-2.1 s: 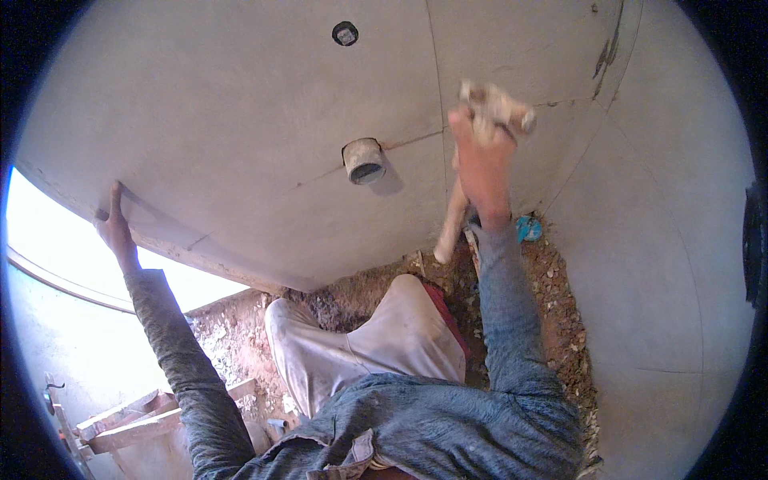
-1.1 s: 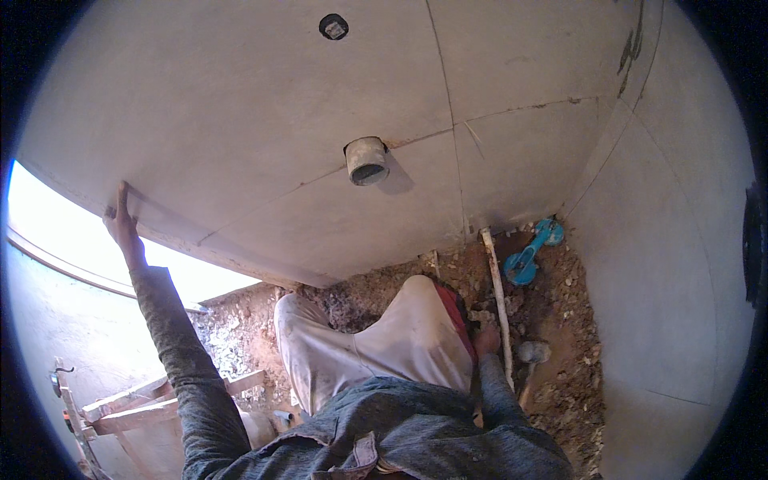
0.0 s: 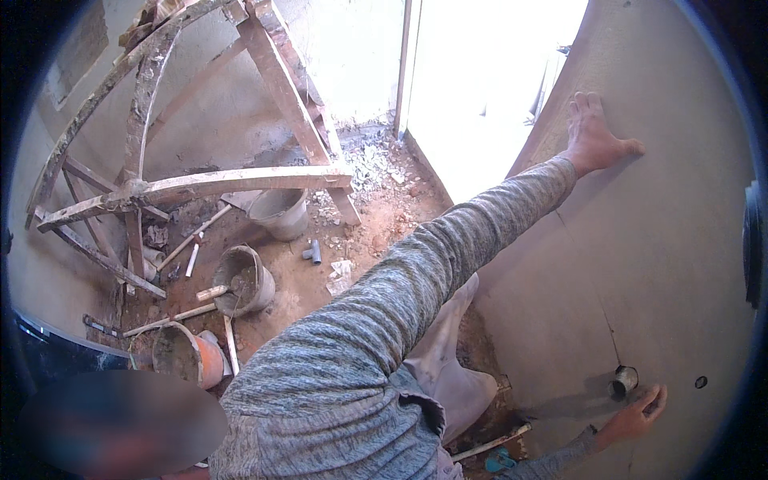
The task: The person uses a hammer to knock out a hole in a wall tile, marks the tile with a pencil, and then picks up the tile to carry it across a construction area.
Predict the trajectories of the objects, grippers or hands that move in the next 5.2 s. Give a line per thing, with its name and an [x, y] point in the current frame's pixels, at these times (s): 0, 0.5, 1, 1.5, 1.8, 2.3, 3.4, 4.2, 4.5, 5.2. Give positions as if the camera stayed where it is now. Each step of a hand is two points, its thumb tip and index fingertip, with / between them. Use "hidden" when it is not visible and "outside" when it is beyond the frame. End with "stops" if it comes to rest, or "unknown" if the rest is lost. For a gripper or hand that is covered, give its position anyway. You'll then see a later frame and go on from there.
left hand: [639, 152]/[590, 93] [630, 148]/[586, 93] [652, 162]/[602, 98] [599, 166]/[567, 135] [596, 165]/[565, 136] [591, 154]/[563, 132] [593, 150]/[563, 129] [578, 135]/[556, 118] [584, 135]/[566, 117] [581, 128]/[562, 113]
right hand: [659, 389]/[663, 387] [680, 376]/[682, 381] [682, 372]/[684, 377] [683, 372]/[685, 379] [683, 372]/[684, 379] [683, 374]/[686, 380] [692, 410]/[692, 424] [684, 412]/[687, 422] [652, 428]/[655, 435] [637, 427]/[640, 427]

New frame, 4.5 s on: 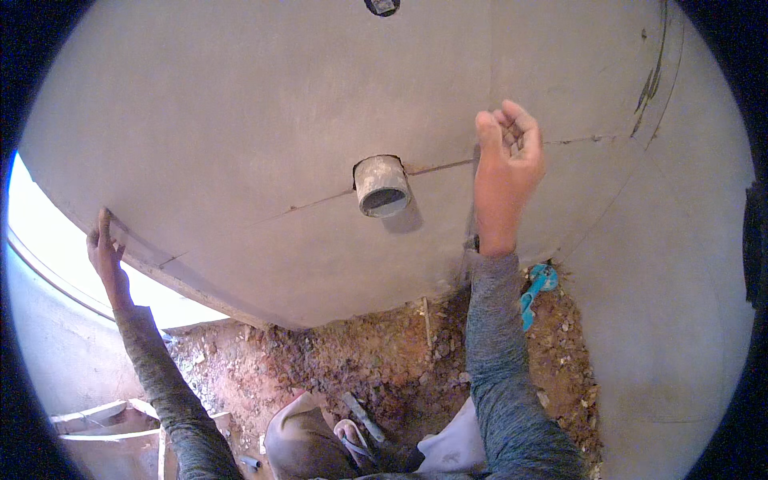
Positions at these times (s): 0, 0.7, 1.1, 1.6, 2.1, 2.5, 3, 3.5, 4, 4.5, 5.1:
left hand: [103, 216]/[103, 220] [102, 215]/[105, 219] [102, 214]/[104, 220] [109, 204]/[95, 215] [119, 200]/[91, 216] [120, 199]/[92, 216] [119, 200]/[91, 217] [120, 199]/[91, 216] [123, 200]/[92, 218] [127, 199]/[92, 219] [121, 218]/[112, 216]
right hand: [483, 114]/[504, 104] [483, 141]/[487, 135] [481, 139]/[485, 135] [480, 139]/[490, 132] [488, 169]/[495, 163] [478, 183]/[484, 176] [476, 184]/[481, 176] [470, 184]/[476, 175] [390, 196]/[394, 182] [209, 229]/[215, 205] [46, 285]/[59, 286]

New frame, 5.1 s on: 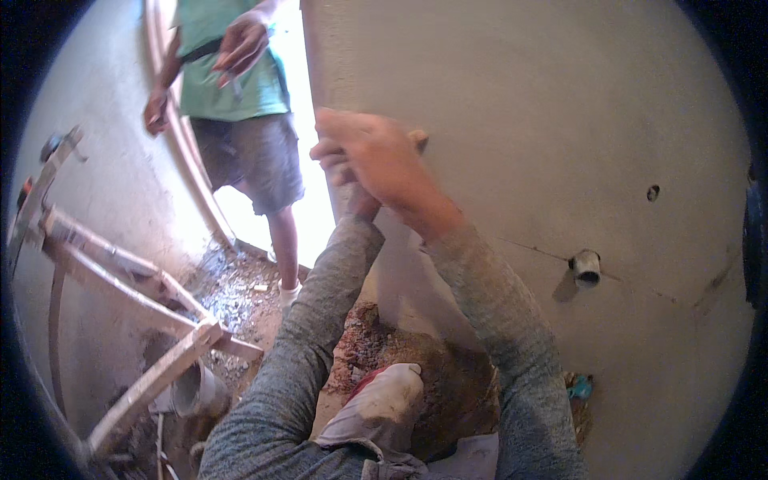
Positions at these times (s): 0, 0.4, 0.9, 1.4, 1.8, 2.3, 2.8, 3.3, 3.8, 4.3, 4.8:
black marker pen with white end: [235, 82] [235, 82] [295, 179] [679, 254] [673, 224] stops
left hand: [421, 150]/[372, 131] [414, 138]/[345, 117] [412, 134]/[344, 109] [406, 131]/[341, 109] stops
right hand: [327, 121]/[318, 135] [262, 140]/[251, 159] [285, 215]/[281, 226] [674, 228]/[669, 225] [660, 202]/[662, 198] stops

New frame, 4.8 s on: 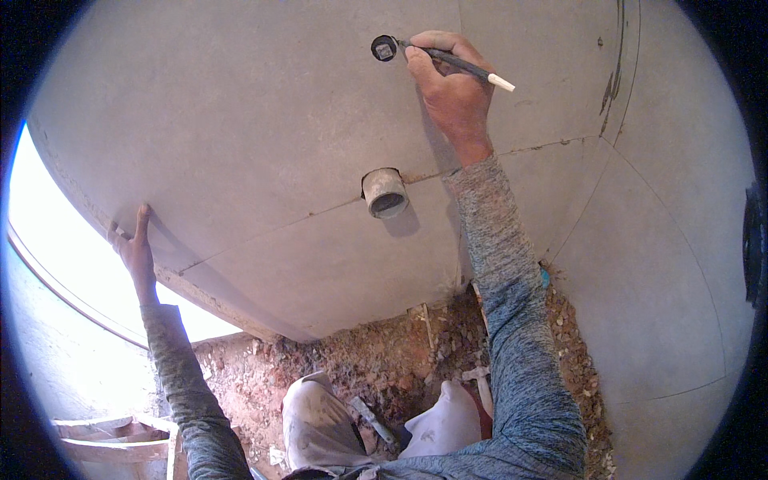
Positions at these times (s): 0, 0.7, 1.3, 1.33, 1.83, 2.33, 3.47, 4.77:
black marker pen with white end: [457, 62] [458, 69] [458, 69] [458, 69] [456, 75] [457, 75] [448, 79] [439, 67]
right hand: [414, 53]/[419, 48] [415, 56]/[419, 50] [416, 59]/[419, 53] [415, 58]/[419, 52] [415, 64]/[418, 60] [415, 66]/[420, 61] [408, 70]/[411, 64] [399, 53]/[404, 48]

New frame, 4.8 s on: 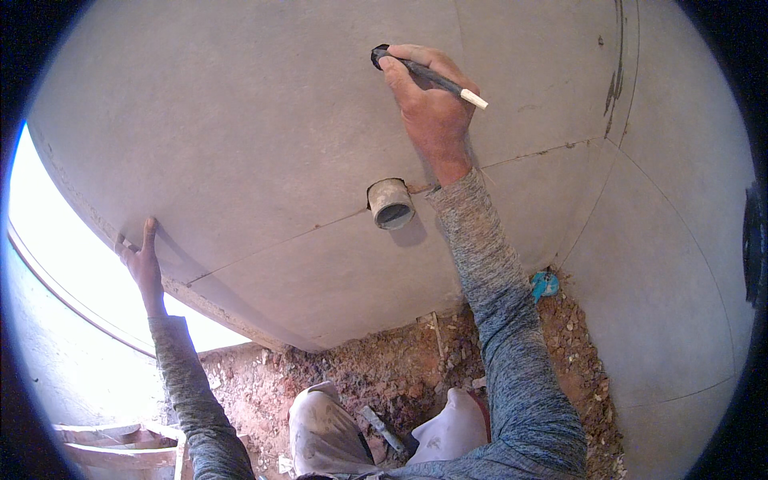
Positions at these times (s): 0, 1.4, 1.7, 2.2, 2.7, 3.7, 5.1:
black marker pen with white end: [432, 77] [437, 72] [434, 72] [440, 72] [439, 71] [445, 71] [448, 78]
right hand: [392, 65]/[396, 60] [395, 64]/[399, 56] [393, 68]/[397, 61] [398, 68]/[400, 64] [393, 70]/[395, 61] [401, 72]/[402, 67] [403, 77]/[405, 71]

